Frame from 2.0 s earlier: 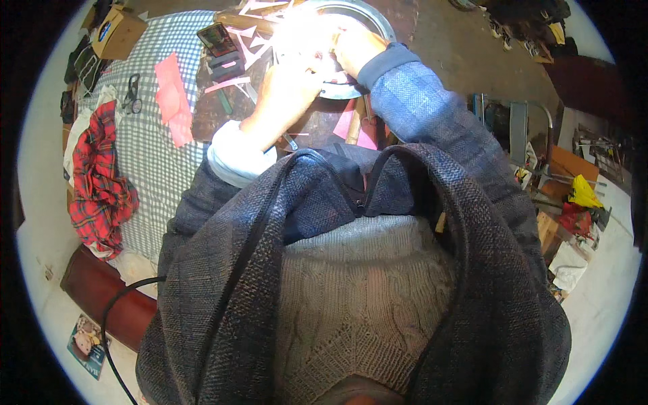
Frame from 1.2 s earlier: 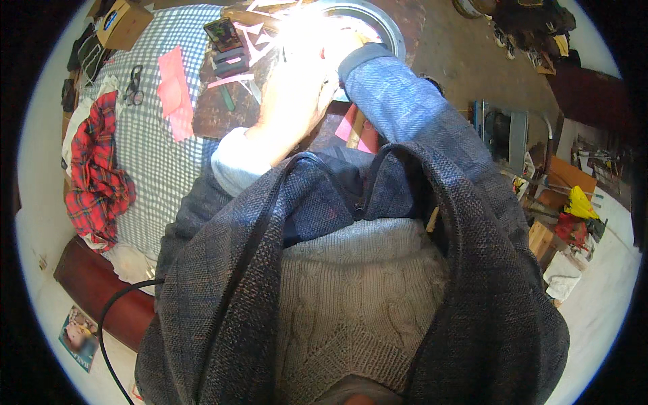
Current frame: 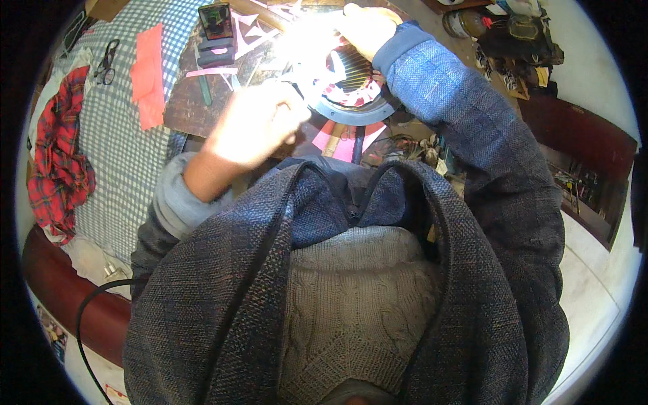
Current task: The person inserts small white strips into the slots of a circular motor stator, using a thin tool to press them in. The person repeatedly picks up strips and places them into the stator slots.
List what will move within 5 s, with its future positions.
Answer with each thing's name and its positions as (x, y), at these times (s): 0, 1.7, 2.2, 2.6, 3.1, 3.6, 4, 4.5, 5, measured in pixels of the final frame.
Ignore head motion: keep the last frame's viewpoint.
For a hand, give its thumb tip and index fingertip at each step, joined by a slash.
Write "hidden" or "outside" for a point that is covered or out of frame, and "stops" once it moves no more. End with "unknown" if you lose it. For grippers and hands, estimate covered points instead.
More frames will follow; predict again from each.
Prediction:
long white cloth binding tape: hidden outside (182, 80) (144, 140) (295, 209) (321, 213) (293, 215) (304, 216) (338, 235)
thin yellow bamboo stick: hidden hidden (381, 20) (373, 41) (360, 76) (375, 91) (353, 65) (336, 70) (326, 0)
left hand: (306, 112)/(296, 121) outside unknown
right hand: (341, 25)/(339, 25) (347, 21)/(336, 27) (355, 42)/(350, 46) (324, 19)/(311, 25) (343, 100)/(336, 112) (360, 114)/(344, 130) (338, 77)/(326, 79) (330, 110)/(325, 102) (339, 38)/(336, 48)

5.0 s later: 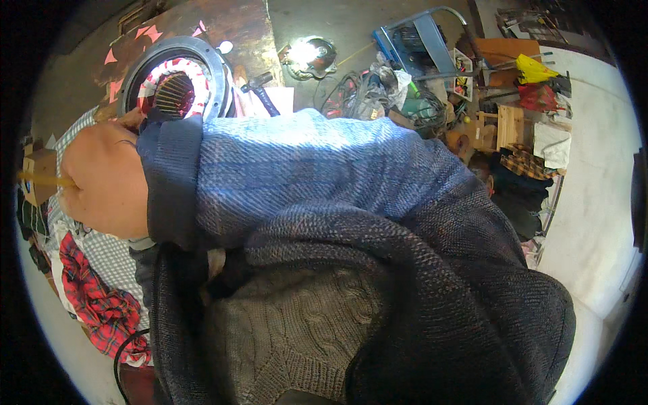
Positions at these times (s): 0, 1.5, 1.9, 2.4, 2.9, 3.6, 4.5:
long white cloth binding tape: (216, 261) (310, 151) (322, 182) (291, 219) (277, 187) (283, 197) (157, 229)
thin yellow bamboo stick: (46, 179) hidden (241, 118) (304, 187) (278, 147) (364, 241) (270, 180)
left hand: (103, 128)/(113, 118) (253, 210)/(262, 189) (246, 216)/(240, 196) (183, 214)/(159, 185) (342, 229)/(337, 220) (225, 176)/(234, 160) (60, 244)/(61, 240)
right hand: (70, 170)/(83, 163) (170, 156)/(168, 156) (268, 165)/(261, 173) (320, 224)/(313, 214) (312, 194)/(287, 196) (385, 244)/(367, 234) (295, 214)/(290, 198)

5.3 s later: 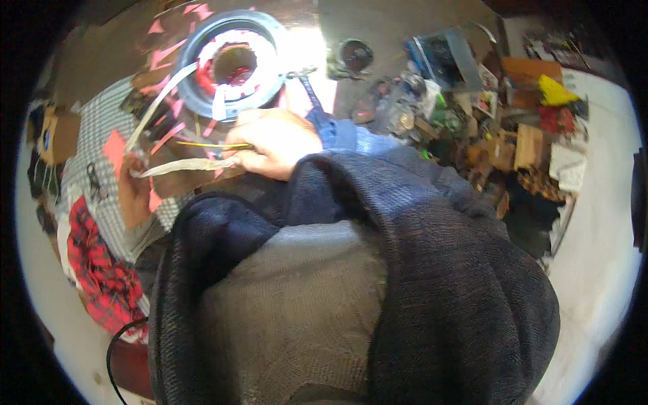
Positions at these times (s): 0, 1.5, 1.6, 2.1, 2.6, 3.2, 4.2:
long white cloth binding tape: (162, 169) (185, 110) (185, 110) (186, 111) (195, 107) (197, 93) (191, 103)
thin yellow bamboo stick: (213, 146) (245, 111) (248, 110) (249, 115) (245, 112) (221, 100) hidden
left hand: (134, 163)/(136, 157) (220, 127)/(226, 128) (223, 127)/(229, 128) (223, 127)/(230, 128) (217, 123)/(228, 123) (216, 113)/(220, 115) (232, 118)/(233, 113)
right hand: (239, 162)/(233, 150) (272, 108)/(267, 97) (275, 107)/(273, 98) (274, 114)/(276, 106) (270, 110)/(265, 100) (243, 93)/(225, 86) (200, 66)/(193, 59)

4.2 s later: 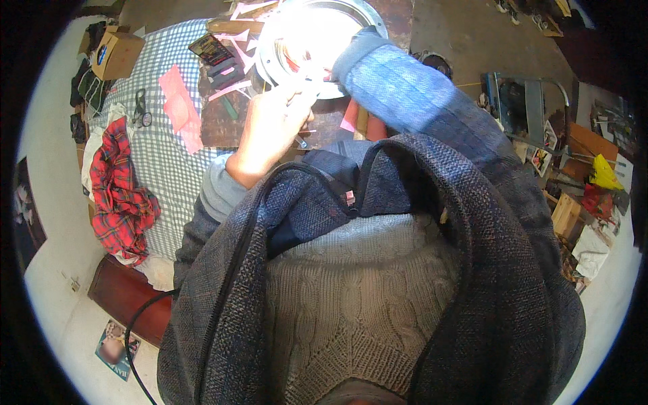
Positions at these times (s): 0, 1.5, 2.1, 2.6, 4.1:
left hand: (310, 98)/(311, 93) (260, 41)/(264, 38) (311, 85)/(318, 92) (342, 104)/(340, 99) (361, 93)/(360, 85)
right hand: (290, 34)/(284, 25) (345, 27)/(341, 16) (285, 19)/(288, 15) (299, 16)/(289, 13) (317, 54)/(318, 44)

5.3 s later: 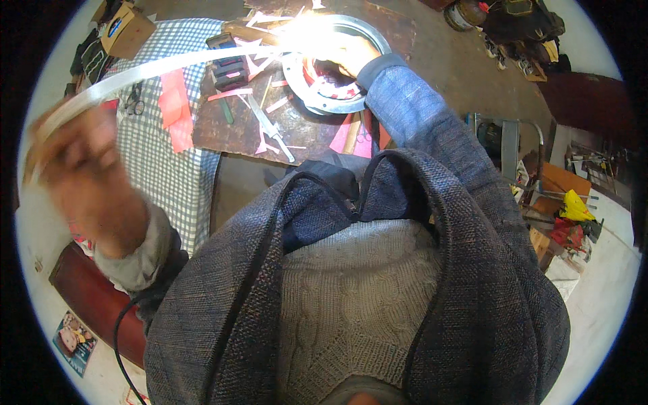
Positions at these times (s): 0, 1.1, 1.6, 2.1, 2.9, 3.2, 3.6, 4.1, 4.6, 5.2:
long white cloth binding tape: (162, 67) (380, 203) (389, 219) (386, 216) (331, 186) (279, 31) hidden hidden hidden (345, 219)
thin yellow bamboo stick: hidden hidden (340, 160) (338, 165) (234, 45) hidden hidden hidden hidden hidden
left hand: (38, 128)/(56, 154) (338, 102)/(345, 97) (340, 105)/(349, 97) (332, 121)/(339, 99) (305, 72)/(307, 67) (286, 49)/(303, 64) (278, 69)/(278, 90) (323, 99)/(323, 98) (303, 66)/(305, 70) (397, 195)/(415, 181)
right hand: (327, 50)/(324, 47) (350, 127)/(349, 129) (361, 157)/(368, 140) (355, 157)/(359, 142) (309, 121)/(306, 106) (306, 34)/(309, 29) (288, 32)/(294, 30) (366, 5)/(359, 8) (379, 26)/(365, 20) (363, 106)/(347, 108)

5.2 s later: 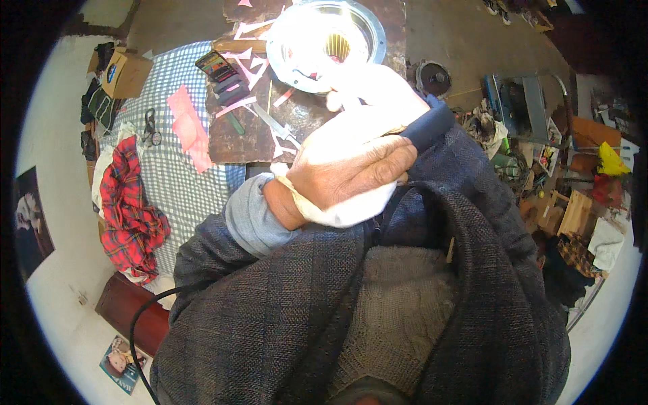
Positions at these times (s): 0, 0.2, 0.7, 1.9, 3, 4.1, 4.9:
long white cloth binding tape: (349, 211) (334, 205) (380, 123) (297, 107) (268, 52) (254, 50) hidden
thin yellow bamboo stick: hidden (401, 56) (422, 127) (394, 115) (265, 118) (320, 70) (304, 74)
left hand: (401, 174)/(417, 154) (373, 183)/(389, 158) (328, 110)/(336, 113) (199, 79)/(204, 75) (281, 97)/(287, 72) (282, 71)/(291, 79) (293, 78)/(297, 80)
right hand: (350, 85)/(334, 92) (382, 102)/(363, 107) (412, 179)/(416, 174) (388, 146)/(389, 128) (297, 119)/(286, 96) (351, 76)/(348, 62) (320, 82)/(309, 65)

